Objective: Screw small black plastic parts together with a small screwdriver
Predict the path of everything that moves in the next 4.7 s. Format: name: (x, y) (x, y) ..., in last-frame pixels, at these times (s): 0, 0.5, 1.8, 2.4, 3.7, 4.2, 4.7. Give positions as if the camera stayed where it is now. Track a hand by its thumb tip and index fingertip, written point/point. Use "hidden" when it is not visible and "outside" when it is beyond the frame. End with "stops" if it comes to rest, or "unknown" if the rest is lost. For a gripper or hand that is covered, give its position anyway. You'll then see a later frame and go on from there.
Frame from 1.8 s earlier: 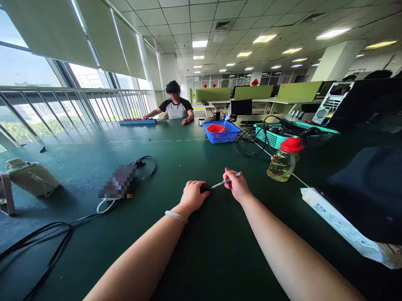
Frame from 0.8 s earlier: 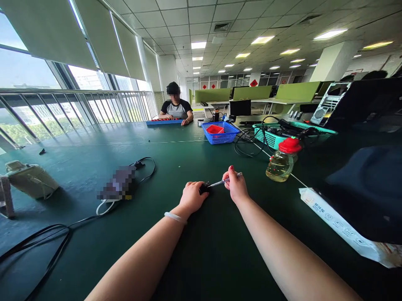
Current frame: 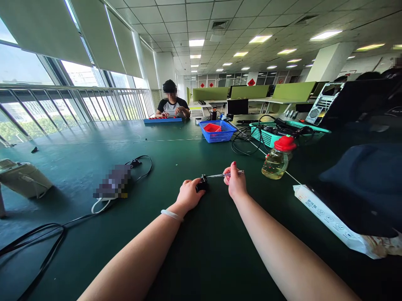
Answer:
small silver screwdriver: (225, 175) (224, 177) (220, 178) (222, 178) hidden hidden (233, 175)
larger rounded black plastic part: (201, 186) (202, 189) (205, 188) (204, 188) (202, 188) (201, 189) (208, 192)
small black plastic piece: (203, 178) (216, 176) (216, 176) (216, 176) hidden hidden hidden
left hand: (203, 191)/(203, 180) (204, 194)/(205, 182) (205, 194)/(206, 183) (206, 194)/(206, 184) (196, 185)/(199, 182) (200, 182)/(195, 186) (215, 198)/(214, 185)
right hand: (234, 160)/(226, 174) (225, 162)/(225, 178) (211, 167)/(218, 184) (223, 162)/(222, 179) unknown

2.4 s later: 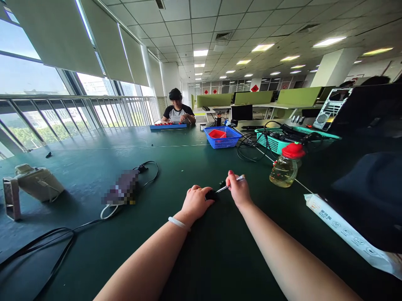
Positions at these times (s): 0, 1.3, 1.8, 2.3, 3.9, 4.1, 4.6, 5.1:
small silver screwdriver: (230, 185) hidden hidden (241, 182) (235, 184) (235, 184) (235, 185) (232, 185)
larger rounded black plastic part: (211, 195) (209, 195) (208, 196) (216, 199) (220, 206) (221, 210) (219, 208) (162, 241)
left hand: (213, 201)/(213, 191) (203, 191)/(206, 188) (207, 189)/(202, 193) (223, 205)/(221, 193) (226, 210)/(227, 203) (227, 215)/(227, 208) (226, 209)/(224, 204) (165, 243)/(171, 233)

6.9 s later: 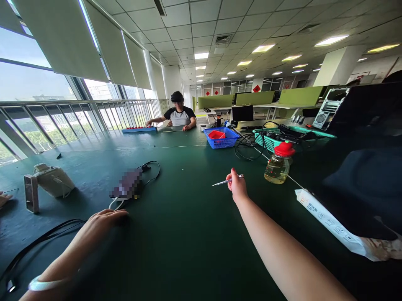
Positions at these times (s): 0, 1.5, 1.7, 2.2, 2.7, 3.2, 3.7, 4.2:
larger rounded black plastic part: (122, 220) (119, 222) (119, 222) (121, 221) (121, 221) (140, 204) (207, 188) (205, 188)
left hand: (115, 219)/(127, 213) (116, 217)/(110, 210) (120, 220)/(116, 212) (124, 221)/(120, 212) (124, 224)/(122, 217) (145, 205)/(145, 198) (207, 190)/(210, 184) (208, 192)/(207, 183)
right hand: (231, 166)/(228, 180) (231, 166)/(227, 180) (231, 166)/(227, 180) (231, 166)/(227, 180) (231, 166)/(228, 180) (230, 166)/(227, 180) (232, 165)/(231, 178) (217, 176)/(222, 188)

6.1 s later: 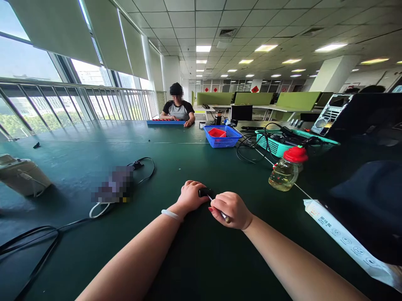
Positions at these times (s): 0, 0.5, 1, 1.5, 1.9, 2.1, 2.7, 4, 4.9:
small silver screwdriver: (220, 212) (215, 217) (226, 194) (224, 203) (225, 198) (225, 199) (225, 196) (227, 193) (232, 190)
right hand: (211, 206)/(215, 212) (206, 212)/(212, 215) (222, 185)/(223, 194) (214, 198)/(218, 204) (216, 194)/(220, 197) (216, 195)/(219, 199) (218, 193)/(223, 197) (220, 189)/(224, 194) (229, 181)/(231, 192)

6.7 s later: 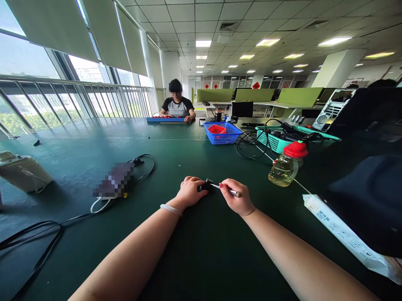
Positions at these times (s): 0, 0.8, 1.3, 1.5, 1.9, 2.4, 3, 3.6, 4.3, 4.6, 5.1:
small silver screwdriver: (227, 190) (234, 184) (233, 185) (232, 184) (230, 184) (229, 185) (234, 186) (231, 186) (226, 191) (213, 204) (225, 188)
left hand: (207, 192)/(206, 184) (211, 198)/(210, 187) (211, 203)/(212, 190) (212, 202)/(211, 190) (211, 201)/(210, 191) (211, 201)/(211, 191) (211, 201)/(210, 191) (211, 201)/(210, 191) (211, 200)/(210, 191) (208, 197)/(209, 192) (211, 200)/(208, 192)
right hand: (221, 184)/(223, 192) (233, 171)/(233, 185) (231, 171)/(233, 186) (228, 172)/(231, 188) (222, 171)/(227, 187) (221, 173)/(227, 189) (234, 168)/(233, 185) (226, 172)/(229, 189) (223, 180)/(225, 194) (205, 198)/(211, 208) (219, 175)/(222, 191)

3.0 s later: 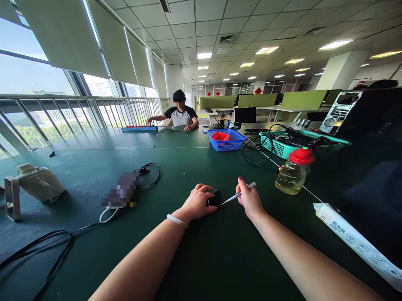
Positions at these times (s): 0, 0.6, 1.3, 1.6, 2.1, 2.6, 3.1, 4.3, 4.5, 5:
small silver screwdriver: (239, 194) (236, 194) (231, 200) (219, 214) (230, 197) (229, 197) (244, 183) (234, 189) (237, 190) (242, 192)
larger rounded black plastic part: (213, 200) (212, 200) (212, 199) (211, 199) (213, 199) (213, 198) (205, 189) (210, 196) (211, 201) (209, 202)
left hand: (216, 210)/(216, 200) (216, 210)/(216, 200) (216, 209)/(215, 200) (213, 205)/(214, 200) (216, 209)/(213, 201) (217, 206)/(217, 196) (208, 191)/(203, 187) (211, 201)/(214, 188) (216, 205)/(217, 190) (215, 204)/(216, 197)
right hand: (239, 177)/(239, 194) (231, 181)/(234, 197) (227, 189)/(231, 203) (210, 207)/(217, 217) (224, 184)/(227, 200) (220, 189)/(226, 202) (245, 175)/(242, 183) (236, 178)/(229, 190) (242, 176)/(233, 191) (250, 176)/(241, 190)

